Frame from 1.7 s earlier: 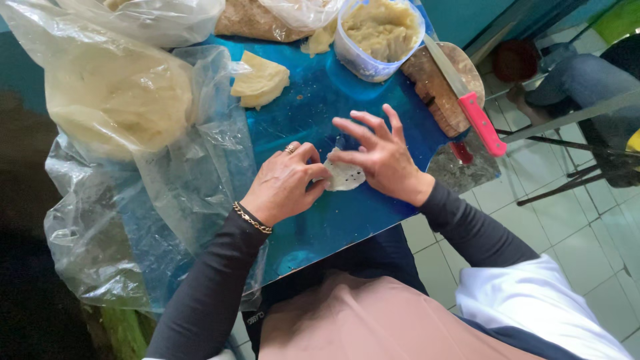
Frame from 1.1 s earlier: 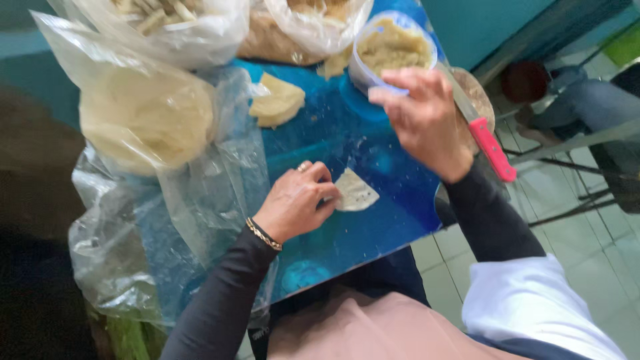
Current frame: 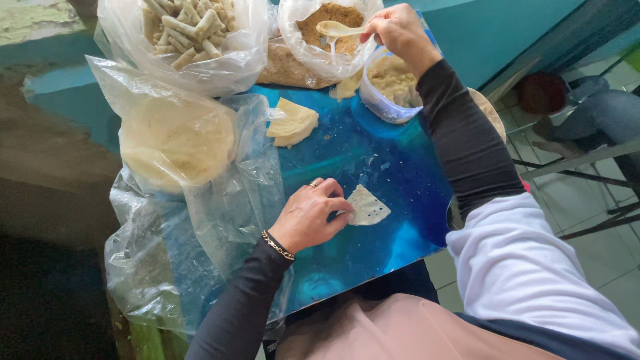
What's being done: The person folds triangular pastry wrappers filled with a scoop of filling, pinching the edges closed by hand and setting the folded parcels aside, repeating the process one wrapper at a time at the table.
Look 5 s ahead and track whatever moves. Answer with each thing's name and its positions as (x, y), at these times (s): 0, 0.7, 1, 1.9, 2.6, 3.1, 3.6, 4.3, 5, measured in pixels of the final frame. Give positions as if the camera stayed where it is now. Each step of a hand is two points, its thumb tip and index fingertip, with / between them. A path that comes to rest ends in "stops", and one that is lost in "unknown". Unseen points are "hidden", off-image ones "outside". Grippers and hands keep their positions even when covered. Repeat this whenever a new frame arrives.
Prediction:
small plastic spoon: (342, 30) (347, 27) (354, 25) (392, 204) (386, 198) (420, 98) hidden hidden hidden
left hand: (348, 219)/(347, 215) (348, 222)/(348, 217) (351, 224)/(351, 220) (366, 228)/(378, 211) (363, 227)/(374, 213) (356, 221)/(361, 213) (336, 216)/(329, 208) (350, 216)/(346, 212) (356, 222)/(357, 214)
right hand: (370, 27)/(363, 36) (366, 24)/(366, 29) (376, 23)/(375, 27) (418, 203)/(415, 199) (412, 195)/(409, 188) (457, 106)/(449, 114) (370, 128)/(374, 126) (381, 213)/(387, 206) (368, 221)/(371, 212)

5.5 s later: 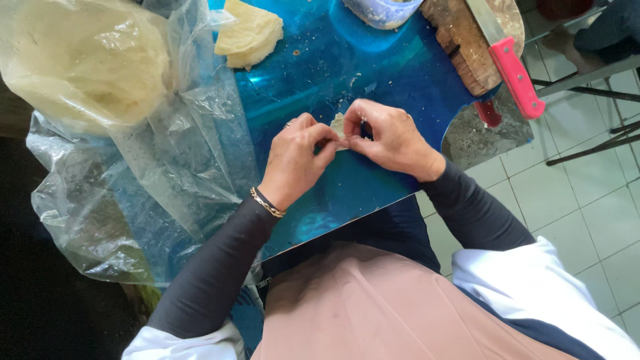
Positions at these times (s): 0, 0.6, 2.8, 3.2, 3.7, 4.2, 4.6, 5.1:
triangular pastry wrapper: hidden hidden hidden hidden (248, 15) (322, 140) (336, 148) (345, 143)
left hand: (335, 143)/(332, 139) (334, 140)/(335, 135) (240, 86)/(237, 72) (177, 66)/(176, 50) (251, 105)/(232, 60) (265, 111)/(260, 96) (317, 162)/(307, 157) (326, 135)/(324, 123)
right hand: (346, 141)/(350, 133) (344, 131)/(349, 128) outside (221, 54)/(222, 45) outside (341, 157)/(336, 154) (344, 177)/(341, 167) (348, 150)/(345, 138)

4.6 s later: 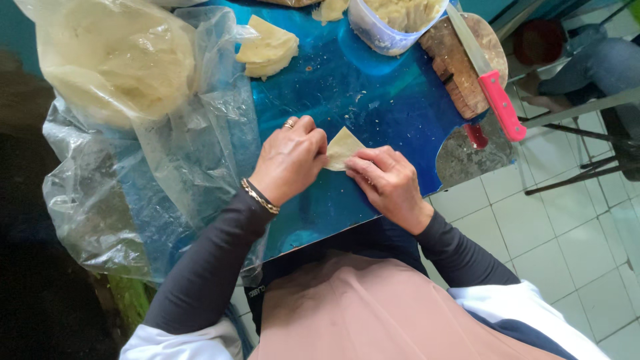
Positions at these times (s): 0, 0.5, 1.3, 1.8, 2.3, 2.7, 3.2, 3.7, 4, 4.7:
triangular pastry wrapper: (342, 150) (351, 146) (351, 143) (366, 119) (390, 93) (335, 132) (340, 118) stops
triangular pastry wrapper: hidden hidden hidden (348, 131) (303, 100) (314, 103) (353, 138) (342, 144) (339, 152) (343, 153)
left hand: (326, 159)/(317, 153) (339, 131)/(336, 122) (359, 147)/(354, 141) (324, 123)/(323, 124) (276, 94)/(274, 91) (293, 101)/(291, 99) (342, 149)/(346, 137) (337, 145)/(323, 127) (336, 151)/(327, 135) (329, 137)/(320, 136)
right hand: (352, 173)/(350, 162) (357, 149)/(354, 137) (359, 154)/(362, 149) (388, 121)/(378, 122) (393, 96)/(389, 90) (353, 154)/(337, 138) (367, 140)/(364, 127) (359, 135)/(354, 120) (352, 141)/(354, 125) (397, 51)/(399, 38)

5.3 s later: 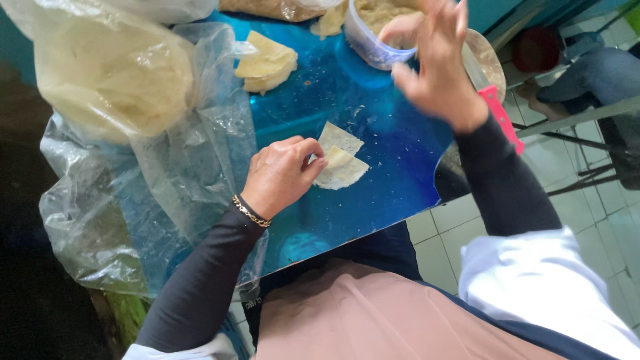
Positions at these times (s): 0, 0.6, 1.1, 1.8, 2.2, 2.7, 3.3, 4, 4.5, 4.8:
small plastic spoon: hidden hidden hidden hidden hidden hidden outside outside outside (363, 145)
left hand: (324, 161)/(317, 158) (315, 155)/(313, 148) (316, 156)/(312, 151) (323, 164)/(319, 156) (321, 156)/(319, 152) (321, 154)/(314, 155) (317, 137)/(315, 137) (314, 123)/(313, 124) (314, 123)/(314, 113) (336, 170)/(346, 151)
right hand: (389, 78)/(379, 60) (349, 109)/(326, 104) (357, 129)/(333, 129) (385, 69)/(393, 61) (360, 121)/(335, 120) (367, 139)/(337, 135) outside outside outside (379, 137)/(379, 134)

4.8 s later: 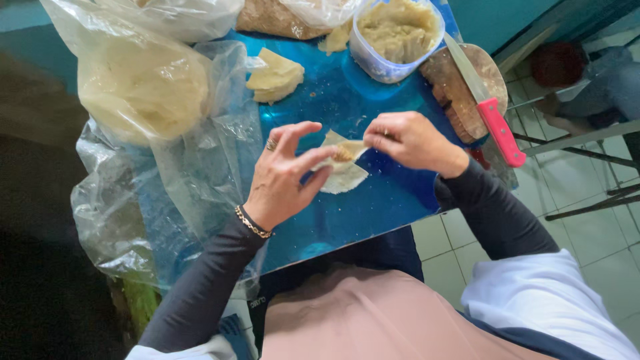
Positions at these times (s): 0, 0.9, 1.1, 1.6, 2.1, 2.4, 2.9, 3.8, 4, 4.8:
small plastic spoon: (355, 148) (361, 163) (360, 161) (369, 87) hidden hidden hidden hidden hidden hidden
triangular pastry wrapper: (344, 177) (344, 177) (344, 177) (344, 177) (344, 177) (344, 177) (337, 173) (338, 193) (336, 196) (333, 195)
left hand: (324, 169)/(332, 150) (343, 204)/(352, 176) (341, 203)/(348, 175) (330, 194)/(333, 164) (312, 176)/(306, 168) (316, 182)/(310, 180) (329, 190)/(322, 189) (328, 205)/(328, 202) (326, 203)/(328, 199) (319, 194)/(320, 188)
right hand: (369, 140)/(370, 137) (370, 155)/(374, 151) (371, 152)/(375, 147) (390, 75)/(389, 77) (349, 28)/(353, 22) (361, 169)/(366, 161) (356, 179)/(363, 177) (343, 210)/(342, 204) (340, 203)/(345, 201) (333, 197)/(331, 192)

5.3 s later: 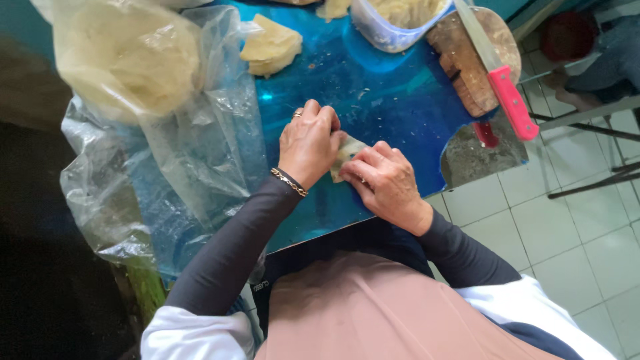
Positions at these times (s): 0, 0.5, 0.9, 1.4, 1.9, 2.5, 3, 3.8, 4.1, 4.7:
triangular pastry wrapper: (350, 146) (348, 129) (339, 121) (338, 118) (345, 117) (332, 123) stops
triangular pastry wrapper: (339, 170) (341, 166) (342, 169) (339, 167) (342, 168) (343, 170) (342, 163) (342, 159) (342, 151) (290, 102)
left hand: (340, 133)/(332, 128) (341, 106)/(336, 100) (330, 96)/(325, 94) (320, 127)/(310, 123) (340, 137)/(346, 120) (340, 180)/(342, 171) (340, 174)/(337, 172) (339, 169)/(338, 157) (333, 159)/(335, 147) (290, 121)/(285, 113)
right hand: (348, 178)/(345, 173) (349, 176)/(347, 172) (348, 176)/(351, 176) (348, 176)/(353, 172) (351, 177)/(357, 173) (351, 174)/(357, 169) (347, 176)/(347, 169) (348, 162)/(352, 156) (347, 159)/(346, 142) (299, 91)/(292, 82)

